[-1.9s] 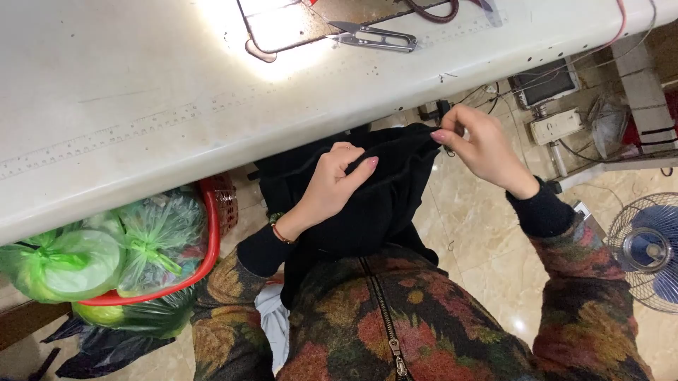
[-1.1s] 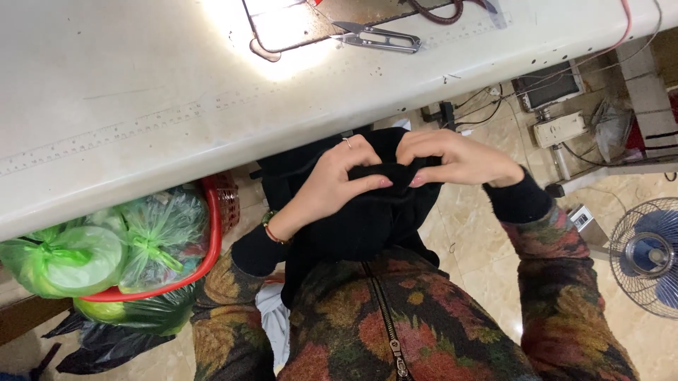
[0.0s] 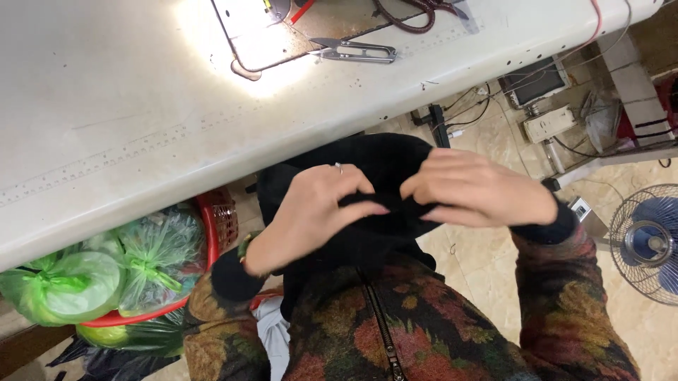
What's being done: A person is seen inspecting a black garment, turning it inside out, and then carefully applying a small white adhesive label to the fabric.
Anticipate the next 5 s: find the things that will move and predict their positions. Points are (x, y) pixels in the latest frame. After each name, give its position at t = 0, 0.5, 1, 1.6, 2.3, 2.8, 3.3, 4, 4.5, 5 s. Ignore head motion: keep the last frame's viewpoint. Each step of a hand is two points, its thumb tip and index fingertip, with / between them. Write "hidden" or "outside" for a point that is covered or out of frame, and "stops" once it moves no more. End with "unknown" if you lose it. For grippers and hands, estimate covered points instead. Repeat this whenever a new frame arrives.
black garment: (355, 210) (349, 216) (349, 219) (349, 209) (347, 206) (343, 208) stops
left hand: (383, 210)/(372, 195) (391, 216)/(362, 192) (376, 208)/(376, 202) (366, 175)/(362, 184) (354, 173)/(343, 196) (356, 171)/(340, 193) (356, 175)/(343, 198) (349, 178)/(353, 181) (352, 182)/(352, 183) (354, 183)/(356, 184)
right hand: (417, 217)/(417, 214) (399, 207)/(408, 205) (399, 210)/(405, 207) (388, 172)/(394, 143) (413, 141)/(421, 146) (374, 193)/(368, 148) (380, 183)/(366, 169) (376, 186)/(366, 171) (378, 182)/(367, 170) (375, 185)/(366, 178)

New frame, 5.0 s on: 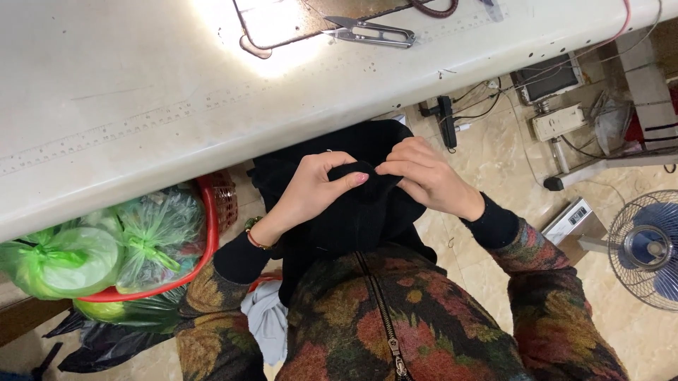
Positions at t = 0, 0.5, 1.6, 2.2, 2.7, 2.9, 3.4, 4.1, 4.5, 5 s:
black garment: (347, 201) (348, 204) (354, 207) (352, 207) (354, 205) (354, 205) (351, 201) (352, 208) (352, 212) (347, 180)
left hand: (366, 174)/(368, 175) (364, 174)/(367, 174) (368, 180)/(371, 176) (367, 185)/(372, 181) (365, 178)/(368, 180) (368, 174)/(371, 175) (350, 171)/(356, 168) (372, 173)/(365, 181) (368, 189)/(358, 199) (373, 209)/(356, 221)
right hand: (386, 177)/(377, 170) (388, 173)/(377, 168) (394, 171)/(379, 169) (396, 171)/(384, 170) (397, 170)/(382, 172) (395, 170)/(383, 168) (397, 174)/(395, 155) (390, 167)/(398, 139) (378, 185)/(385, 187) (385, 174)/(393, 182)

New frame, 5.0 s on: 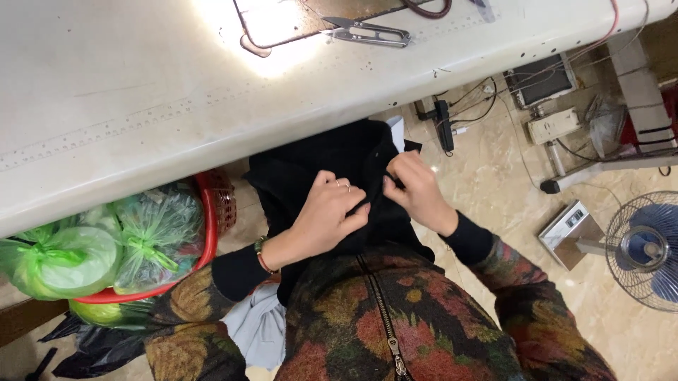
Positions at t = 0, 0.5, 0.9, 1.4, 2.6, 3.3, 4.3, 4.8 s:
black garment: (344, 178) (341, 183) (358, 187) (400, 208) (348, 218) (349, 200) (356, 197) (369, 172)
left hand: (370, 205)/(353, 218) (371, 227)/(350, 239) (340, 204)/(322, 224) (363, 266)/(318, 257) (391, 194)/(377, 194) (362, 177)/(354, 175) (380, 220)/(363, 199) (390, 259)/(365, 215)
right hand: (382, 172)/(390, 180) (368, 177)/(379, 176) (458, 120)/(448, 122) (583, 265)/(535, 241) (378, 210)/(367, 186) (388, 163)/(387, 158) (383, 207)/(372, 195) (396, 242)/(382, 231)

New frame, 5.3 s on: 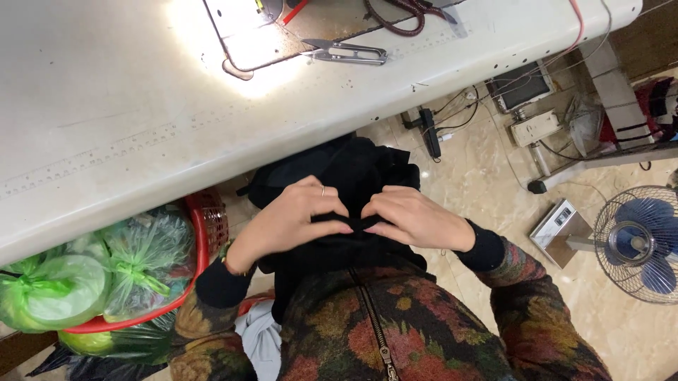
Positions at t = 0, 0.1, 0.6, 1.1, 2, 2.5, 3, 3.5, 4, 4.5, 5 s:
black garment: (350, 201) (350, 201) (334, 213) (333, 225) (420, 193) (396, 181) (395, 185) (390, 184) (370, 200) (364, 201) (358, 207)
left hand: (351, 229)/(345, 221) (357, 239)/(351, 234) (325, 209)/(326, 203) (358, 210)/(343, 194) (362, 227)/(370, 206) (366, 202)/(390, 169) (380, 177)/(398, 145) (466, 175)/(476, 123) (398, 155)/(404, 153) (388, 164)/(389, 152) (384, 185)/(371, 167)
right hand: (366, 227)/(367, 221) (368, 235)/(373, 227) (355, 220)/(333, 202) (365, 209)/(362, 197) (599, 124)/(605, 125) (537, 118)/(524, 111) (515, 128)/(509, 126) (509, 145)/(497, 132) (453, 133)/(456, 126) (423, 154)/(428, 145) (401, 177)/(407, 173)

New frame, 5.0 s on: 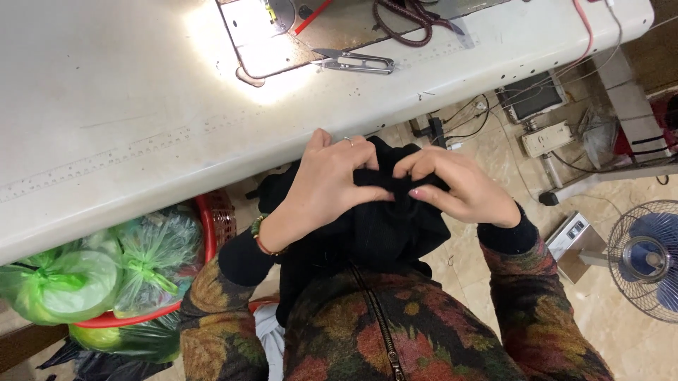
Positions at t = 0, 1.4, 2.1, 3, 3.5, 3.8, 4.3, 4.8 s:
left hand: (391, 195)/(379, 178) (366, 171)/(363, 146) (380, 168)/(378, 155) (377, 158)/(354, 181) (372, 162)/(357, 187) (373, 164)/(361, 188) (377, 174)/(360, 194) (365, 175)/(353, 200)
right hand: (408, 188)/(414, 185) (390, 160)/(393, 158) (397, 159)/(403, 157) (381, 169)/(393, 177) (411, 152)/(421, 162) (407, 159)/(393, 146) (392, 190)/(386, 186) (405, 167)/(412, 170)

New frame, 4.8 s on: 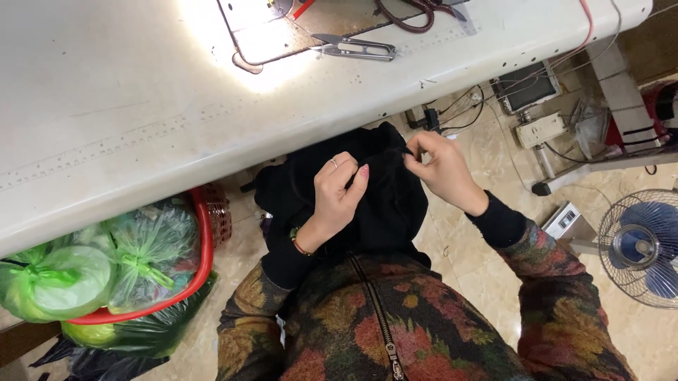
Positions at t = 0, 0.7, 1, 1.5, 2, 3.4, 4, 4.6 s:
left hand: (366, 164)/(353, 190) (358, 160)/(346, 186) (359, 160)/(347, 187) (368, 164)/(354, 182) (366, 164)/(359, 171) (364, 172)/(361, 172) (365, 174)/(354, 165) (352, 157)/(351, 171)
right hand: (405, 156)/(412, 160) (391, 179)/(391, 164) (409, 172)/(419, 165) (388, 175)/(382, 167) (391, 171)/(384, 162) (385, 172)/(376, 166) (384, 171)/(375, 162) (368, 167)/(368, 169)

